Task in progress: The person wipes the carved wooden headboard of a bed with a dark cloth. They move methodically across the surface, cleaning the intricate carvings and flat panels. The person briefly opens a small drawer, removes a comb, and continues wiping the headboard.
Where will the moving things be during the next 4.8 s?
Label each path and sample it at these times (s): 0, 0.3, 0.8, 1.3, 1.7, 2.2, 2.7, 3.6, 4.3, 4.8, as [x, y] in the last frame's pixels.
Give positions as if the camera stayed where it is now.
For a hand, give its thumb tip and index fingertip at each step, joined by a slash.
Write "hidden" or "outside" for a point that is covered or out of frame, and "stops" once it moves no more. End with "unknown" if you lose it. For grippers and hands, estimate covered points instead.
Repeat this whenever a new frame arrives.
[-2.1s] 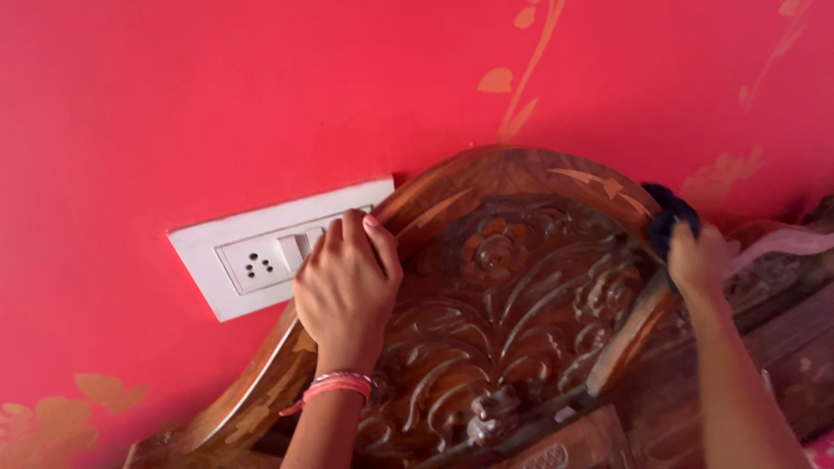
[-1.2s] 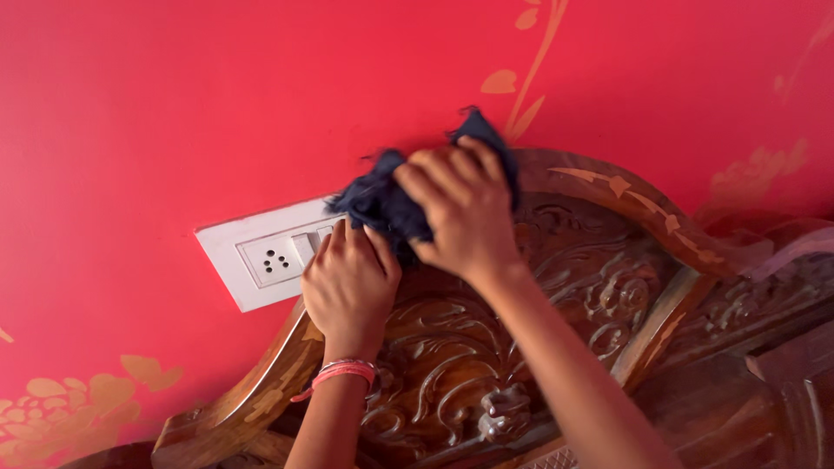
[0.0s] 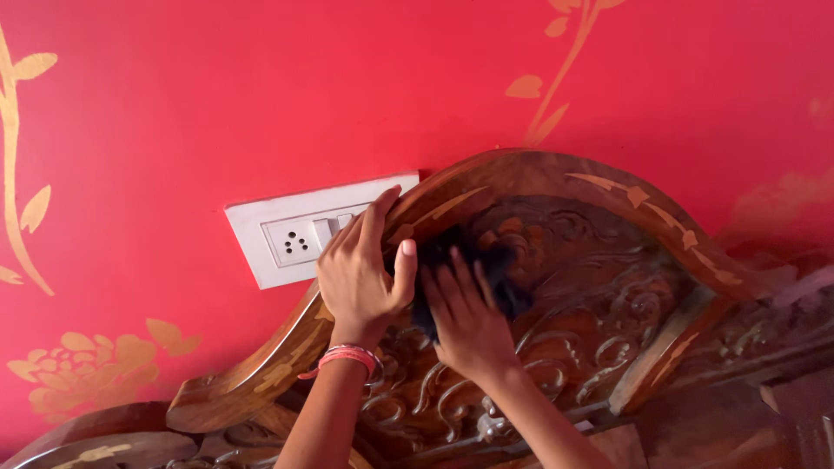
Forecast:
dark blue cloth: [469, 276] [455, 267] [458, 305] [330, 453] [263, 464] outside [264, 463] [250, 465] outside [248, 455]
left hand: [409, 235]/[392, 191] [430, 244]/[394, 200] [457, 258]/[381, 209] [446, 313]/[376, 240] outside/[63, 435] outside outside/[110, 467] outside outside outside
right hand: [430, 309]/[425, 267] [477, 290]/[467, 250] [437, 335]/[450, 287] [353, 465]/[355, 418] outside/[279, 453] outside outside/[266, 448] outside/[252, 458] outside/[298, 466] [277, 465]/[254, 435]

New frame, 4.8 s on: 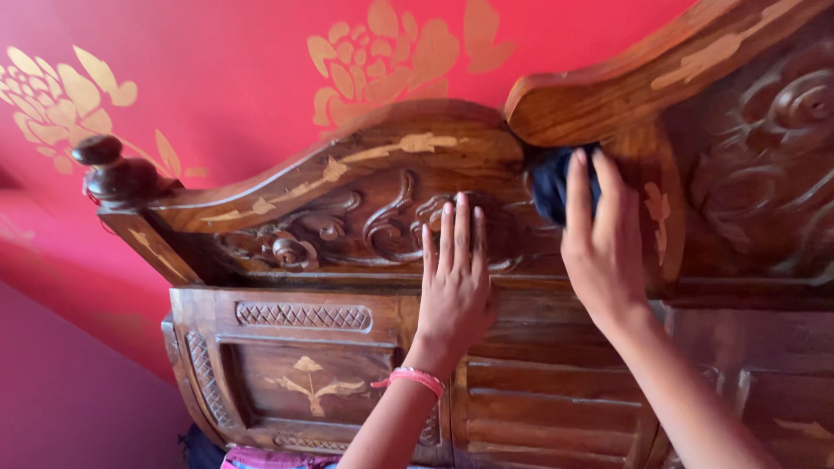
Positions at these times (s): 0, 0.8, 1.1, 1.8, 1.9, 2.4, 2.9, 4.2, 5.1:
dark blue cloth: [560, 185] [599, 241] [573, 189] [536, 214] [539, 227] [554, 239] [531, 241] [545, 255] [548, 259]
left hand: [487, 284]/[471, 208] [489, 288]/[480, 214] [489, 291]/[479, 216] [481, 287]/[476, 218] [485, 290]/[475, 218] [486, 287]/[474, 218] [475, 285]/[475, 218] [461, 289]/[428, 227] [446, 283]/[445, 226]
right hand: [590, 205]/[582, 159] [613, 264]/[616, 227] [580, 205]/[600, 158] [525, 250]/[507, 220] [529, 269]/[515, 242] [553, 246]/[538, 238] [525, 261]/[510, 247] [561, 276]/[545, 259] [560, 268]/[543, 251]

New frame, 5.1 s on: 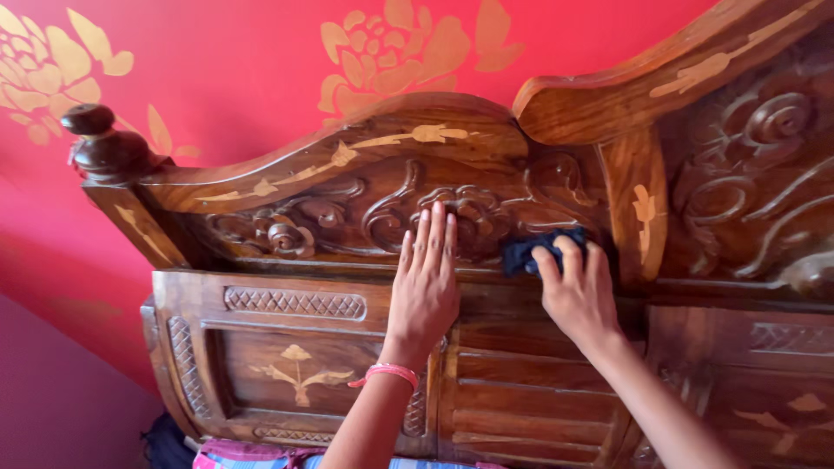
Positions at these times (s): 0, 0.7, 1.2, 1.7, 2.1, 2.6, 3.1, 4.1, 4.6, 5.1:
dark blue cloth: [541, 253] [484, 253] [494, 199] [446, 203] [445, 251] [442, 204] [400, 194] [322, 232] [288, 249] [344, 238]
left hand: [444, 268]/[447, 213] [508, 301]/[492, 235] [508, 237]/[507, 210] [433, 226]/[433, 197] [458, 274]/[452, 253] [419, 229]/[413, 206] [388, 226]/[393, 189] [423, 305]/[421, 279] [274, 268]/[232, 268] [337, 264]/[315, 250]
right hand: [551, 262]/[537, 245] [516, 237]/[483, 224] [551, 223]/[544, 219] [536, 232]/[529, 230] [536, 224]/[529, 226] [509, 226]/[501, 218] [436, 264]/[418, 223] [423, 269]/[406, 245] [394, 277]/[379, 249] [371, 307]/[368, 273]

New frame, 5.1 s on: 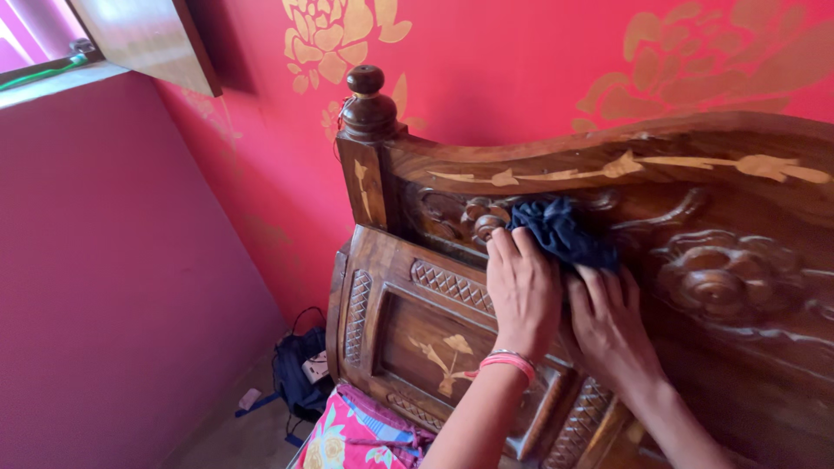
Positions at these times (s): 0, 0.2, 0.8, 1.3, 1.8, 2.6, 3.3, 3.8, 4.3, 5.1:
dark blue cloth: [560, 234] [461, 220] [424, 211] [452, 235] [460, 246] [588, 287] [537, 264] [735, 352] [659, 346] [615, 320]
wooden compartment door with flower inlay: [452, 358] [452, 358] [452, 358] [452, 358] [452, 358] [452, 358] [452, 358] [452, 358] [425, 355] [426, 335]
left hand: [541, 258]/[525, 236] [461, 236]/[416, 207] [432, 210]/[404, 196] [483, 265]/[475, 273] [503, 273]/[496, 286] [636, 324]/[612, 321] [573, 289]/[558, 287] [780, 417]/[759, 378] [635, 347]/[611, 346] [625, 348]/[610, 342]
right hand: [558, 313]/[567, 279] [551, 308]/[559, 278] [544, 308]/[557, 283] [551, 322]/[560, 298] [597, 314]/[581, 308] [694, 368]/[684, 351] [765, 421]/[753, 400] [765, 419]/[756, 344] [703, 383]/[684, 325] [644, 356]/[628, 311]

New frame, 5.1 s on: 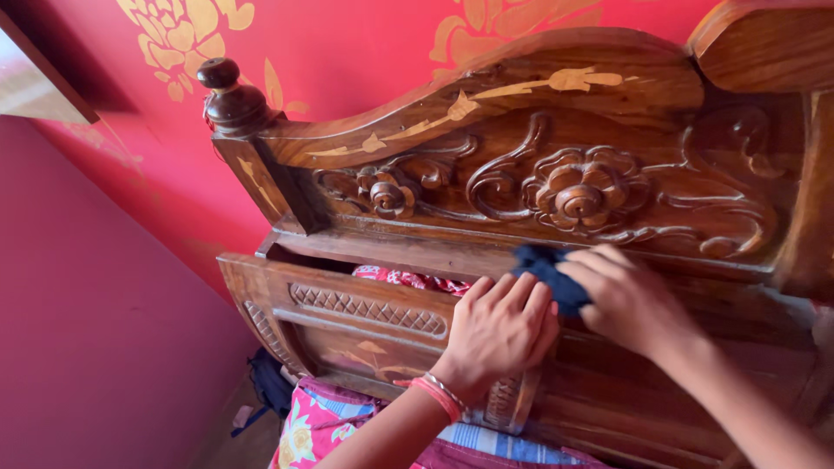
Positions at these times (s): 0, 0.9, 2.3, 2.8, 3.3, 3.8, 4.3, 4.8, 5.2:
dark blue cloth: [551, 275] [654, 341] [508, 390] [523, 282] [505, 333] [492, 293] [507, 275] [490, 277] [404, 259]
wooden compartment door with flower inlay: [371, 347] [390, 358] [391, 344] stops
left hand: [553, 305]/[539, 303] [566, 287]/[549, 284] [505, 303]/[518, 256] [493, 302]/[500, 249] [479, 306]/[497, 253] [468, 300]/[465, 252] [565, 370]/[538, 284] [504, 294]/[487, 251] [428, 265]/[385, 244]
right hand: [587, 302]/[560, 263] [687, 353]/[682, 341] [533, 426]/[501, 393] [529, 317]/[514, 277] [522, 365]/[496, 332] [499, 334]/[484, 297] [536, 318]/[539, 290] [538, 361]/[554, 271] [531, 351]/[548, 268]

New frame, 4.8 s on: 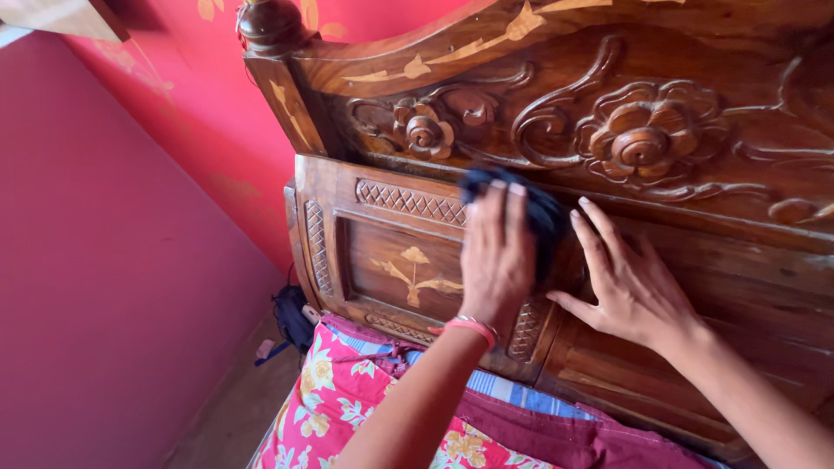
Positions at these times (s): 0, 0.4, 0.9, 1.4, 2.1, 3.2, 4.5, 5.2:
dark blue cloth: [515, 215] [428, 195] [450, 204] [356, 203] [453, 205] [500, 212] [513, 222] [432, 256]
left hand: [527, 232]/[514, 187] [452, 202]/[409, 179] [465, 214]/[428, 182] [374, 201]/[325, 197] [465, 215]/[427, 181] [515, 256]/[492, 210] [483, 250]/[494, 205] [476, 279]/[437, 262]
right hand: [557, 300]/[582, 208] [552, 290]/[575, 206] [553, 275]/[564, 211] [549, 275]/[566, 207] [545, 272]/[538, 216] [542, 282]/[546, 235] [521, 298]/[524, 205] [519, 295]/[520, 208]

